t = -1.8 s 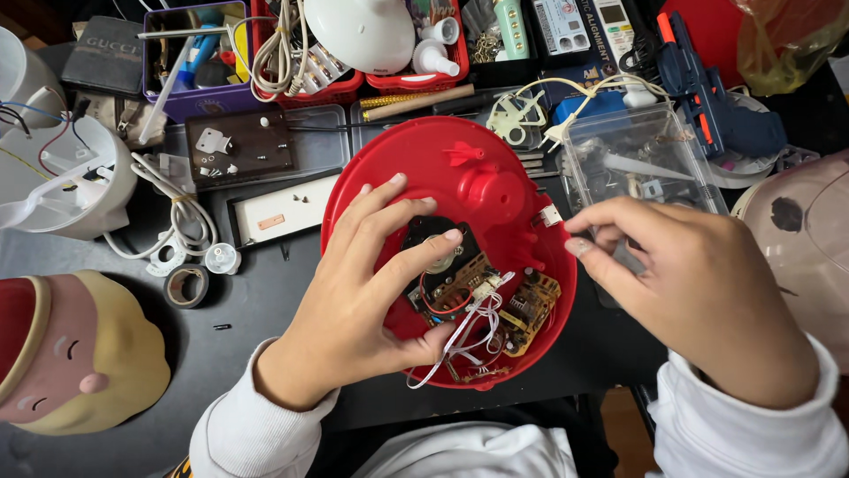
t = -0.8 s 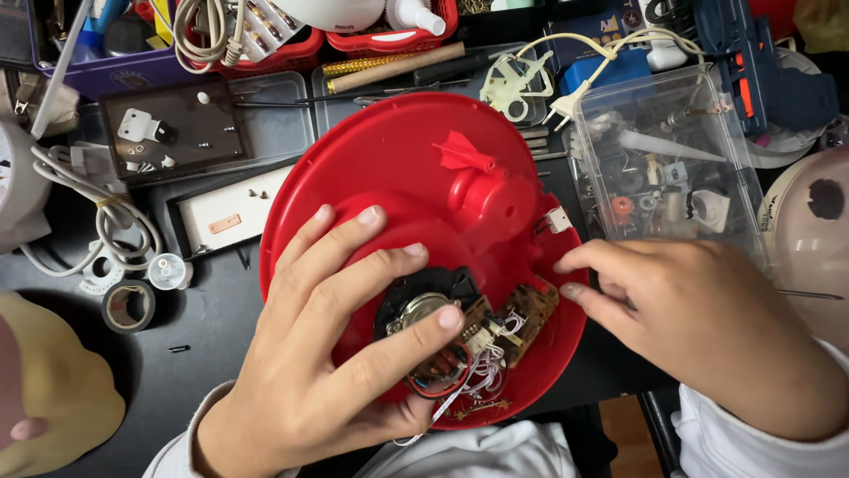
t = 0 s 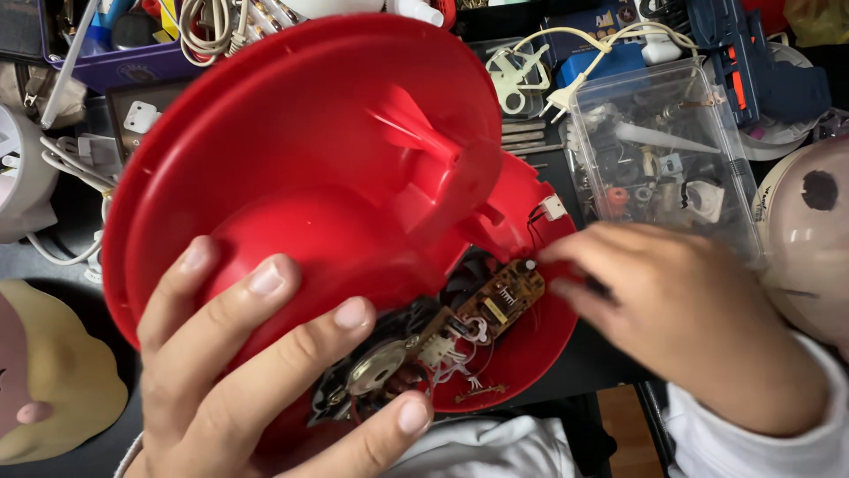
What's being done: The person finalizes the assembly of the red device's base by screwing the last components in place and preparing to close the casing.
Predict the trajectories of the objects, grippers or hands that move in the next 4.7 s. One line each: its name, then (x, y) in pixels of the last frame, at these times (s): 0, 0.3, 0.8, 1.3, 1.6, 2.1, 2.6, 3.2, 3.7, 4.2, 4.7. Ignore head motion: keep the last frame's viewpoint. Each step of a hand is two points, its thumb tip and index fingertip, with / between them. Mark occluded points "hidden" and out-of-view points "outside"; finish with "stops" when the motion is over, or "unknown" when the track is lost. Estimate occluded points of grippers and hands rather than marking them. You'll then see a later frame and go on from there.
red plastic inner housing cover: (308, 199) (294, 197) (269, 194) (269, 200) (268, 204) (275, 214) (344, 207) (321, 200) (325, 196) (322, 193) (338, 196)
circuit board with yellow transformer: (504, 300) (493, 297) (501, 265) (532, 276) (535, 261) (524, 253) (506, 270) (524, 253) (493, 237) hidden hidden
small brown circuit board with white wires: (431, 343) (418, 338) (414, 332) (417, 331) (421, 334) hidden hidden hidden hidden hidden hidden
left hand: (408, 385)/(422, 403) (393, 371)/(420, 392) (391, 373)/(414, 390) (399, 368)/(419, 389) (403, 364)/(424, 394) (422, 379)/(462, 405) (434, 380)/(468, 376) (416, 370)/(454, 368) (423, 374)/(458, 357) (408, 365)/(455, 341) (418, 359)/(457, 337)
right hand: (563, 290)/(557, 262) (497, 324)/(485, 304) (502, 285)/(530, 255) (531, 307)/(539, 253) (524, 287)/(531, 222) (522, 286)/(509, 218) (522, 303)/(492, 237) (522, 288)/(541, 222) (524, 238)/(505, 224) (490, 243)/(530, 260) (512, 306)/(504, 297)

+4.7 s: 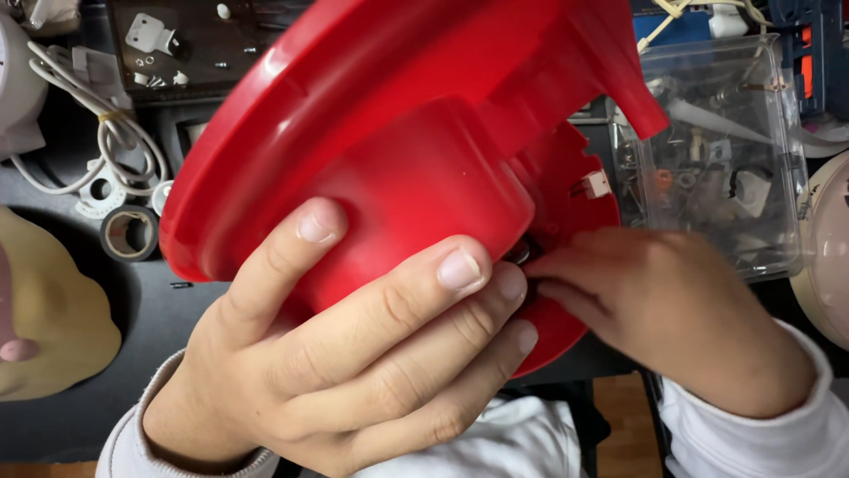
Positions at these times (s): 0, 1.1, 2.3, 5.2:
left hand: (484, 337)/(529, 316) (473, 340)/(521, 320) (465, 372)/(515, 337) unknown
right hand: (547, 288)/(539, 278) (463, 180)/(458, 169) (491, 200)/(473, 196) (291, 59)/(311, 82)

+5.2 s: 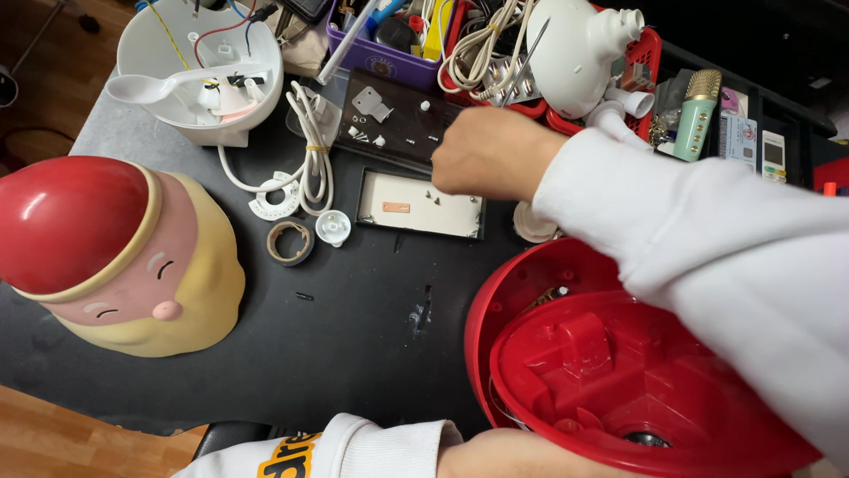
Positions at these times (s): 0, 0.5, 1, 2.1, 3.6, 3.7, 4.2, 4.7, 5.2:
red plastic inner housing cover: hidden (646, 308) (693, 262) (653, 255) (649, 254) (654, 256) (652, 252) (659, 262) (651, 258)
red and black screwdriver: (520, 73) hidden hidden (694, 465) outside outside outside outside outside
small brown circuit board with white wires: hidden hidden (692, 378) (648, 362) (641, 363) (646, 364) (642, 365) (650, 375) (643, 369)
right hand: (469, 156)/(478, 177) (653, 93)/(709, 92) unknown

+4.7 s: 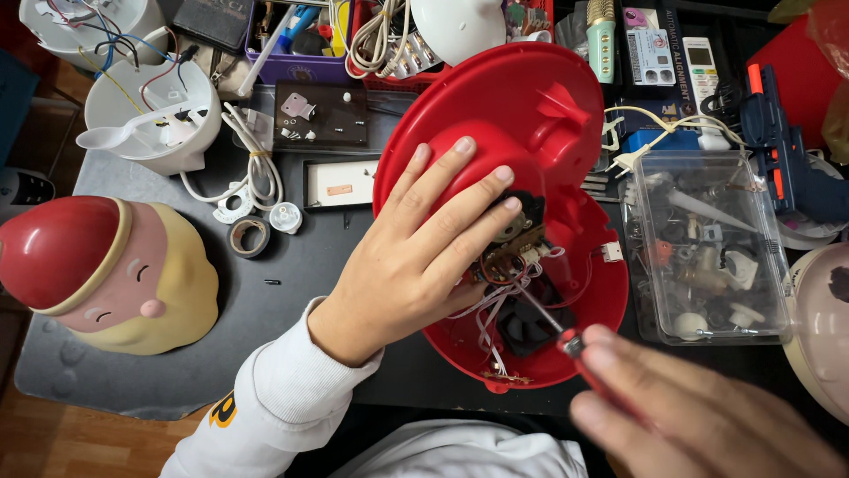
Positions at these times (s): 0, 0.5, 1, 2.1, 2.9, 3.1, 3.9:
red and black screwdriver: (577, 348) (597, 334) (596, 331) (598, 342) (597, 333) (595, 334) (590, 340)
left hand: (496, 253)/(513, 203) (490, 257)/(509, 201) (486, 261)/(509, 198) (490, 260)/(488, 258) (482, 259)/(476, 265) stops
right hand: (617, 440)/(568, 399) (624, 400)/(628, 371) (614, 393)/(607, 379) (621, 421)/(646, 405) (618, 415)/(630, 403) (628, 439)/(625, 398) (608, 406)/(619, 395)

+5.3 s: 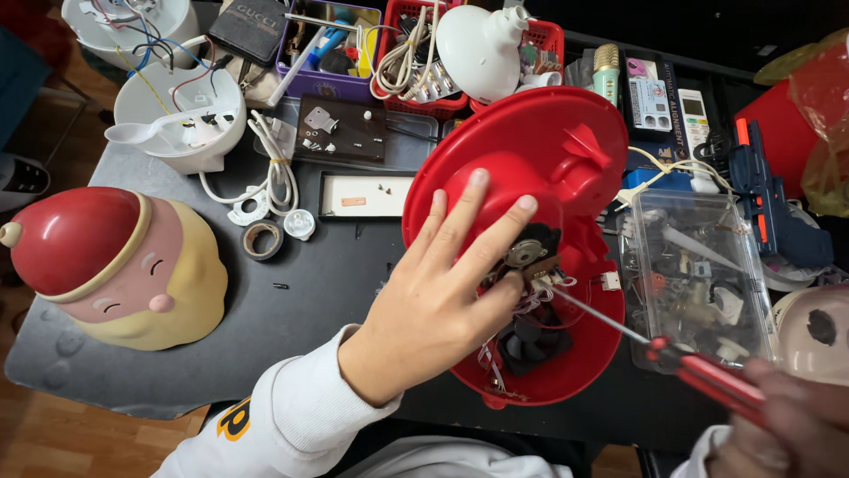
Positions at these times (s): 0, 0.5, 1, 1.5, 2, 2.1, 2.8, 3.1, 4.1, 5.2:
red plastic inner housing cover: (517, 186) (537, 208) (561, 316) (561, 316) (561, 316) (561, 316) (561, 316) (567, 317) (502, 189) (511, 186)
red and black screwdriver: (670, 357) (748, 337) (766, 364) (734, 357) (723, 364) (721, 363) (715, 366) (721, 366) (793, 370) hidden
small brown circuit board with white wires: (539, 274) hidden hidden hidden hidden hidden hidden hidden (536, 286) (542, 305)
left hand: (518, 274)/(496, 289) (550, 315)/(539, 313) (379, 158)/(387, 160) (400, 181)/(408, 184) (407, 181)/(413, 186) (407, 180)/(413, 186) (441, 168)/(450, 167) (549, 421)/(572, 298) (446, 191)/(436, 216) (443, 198)/(417, 229)
right hand: (777, 424)/(746, 369) (826, 388)/(820, 349) (819, 378)/(808, 331) (764, 382)/(789, 328) (758, 370)/(779, 340) (762, 365)/(776, 338) (749, 378)/(770, 345) (779, 378)/(767, 373) (738, 469)/(741, 443) (557, 311)/(562, 302)

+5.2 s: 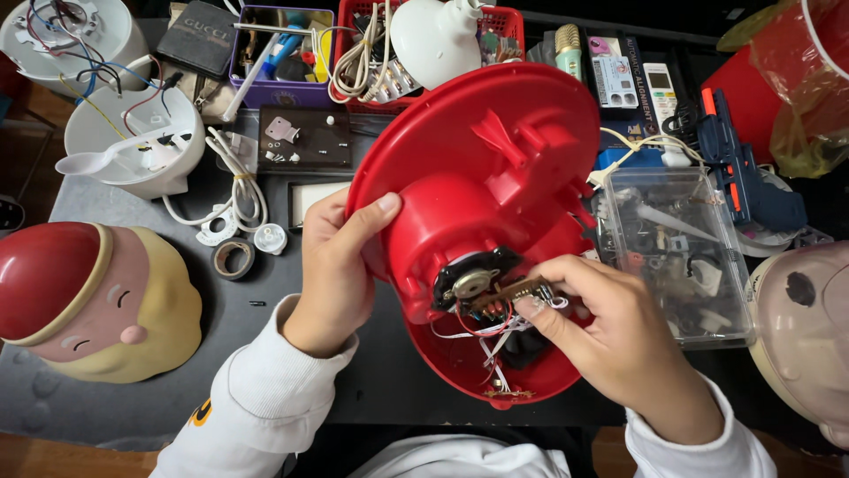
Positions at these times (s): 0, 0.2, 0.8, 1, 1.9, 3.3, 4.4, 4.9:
red plastic inner housing cover: (471, 179) (467, 181) (462, 190) (467, 201) (475, 212) (478, 201) (491, 205) (494, 208)
small brown circuit board with white wires: (508, 297) (506, 287) (502, 272) (507, 274) (512, 269) (501, 266) (493, 267) (492, 265)
left hand: (392, 202)/(371, 235) (394, 192)/(386, 216) (393, 183)/(408, 186) (403, 184)/(421, 195) (415, 188)/(432, 199) (471, 288)/(492, 242) (456, 268)/(492, 236) (448, 265)/(480, 211)
right hand: (523, 303)/(528, 293) (516, 303)/(526, 256) (461, 316)/(529, 233) (474, 310)/(535, 233) (493, 310)/(539, 231) (483, 305)/(527, 222) (501, 305)/(521, 220) (605, 291)/(594, 229)

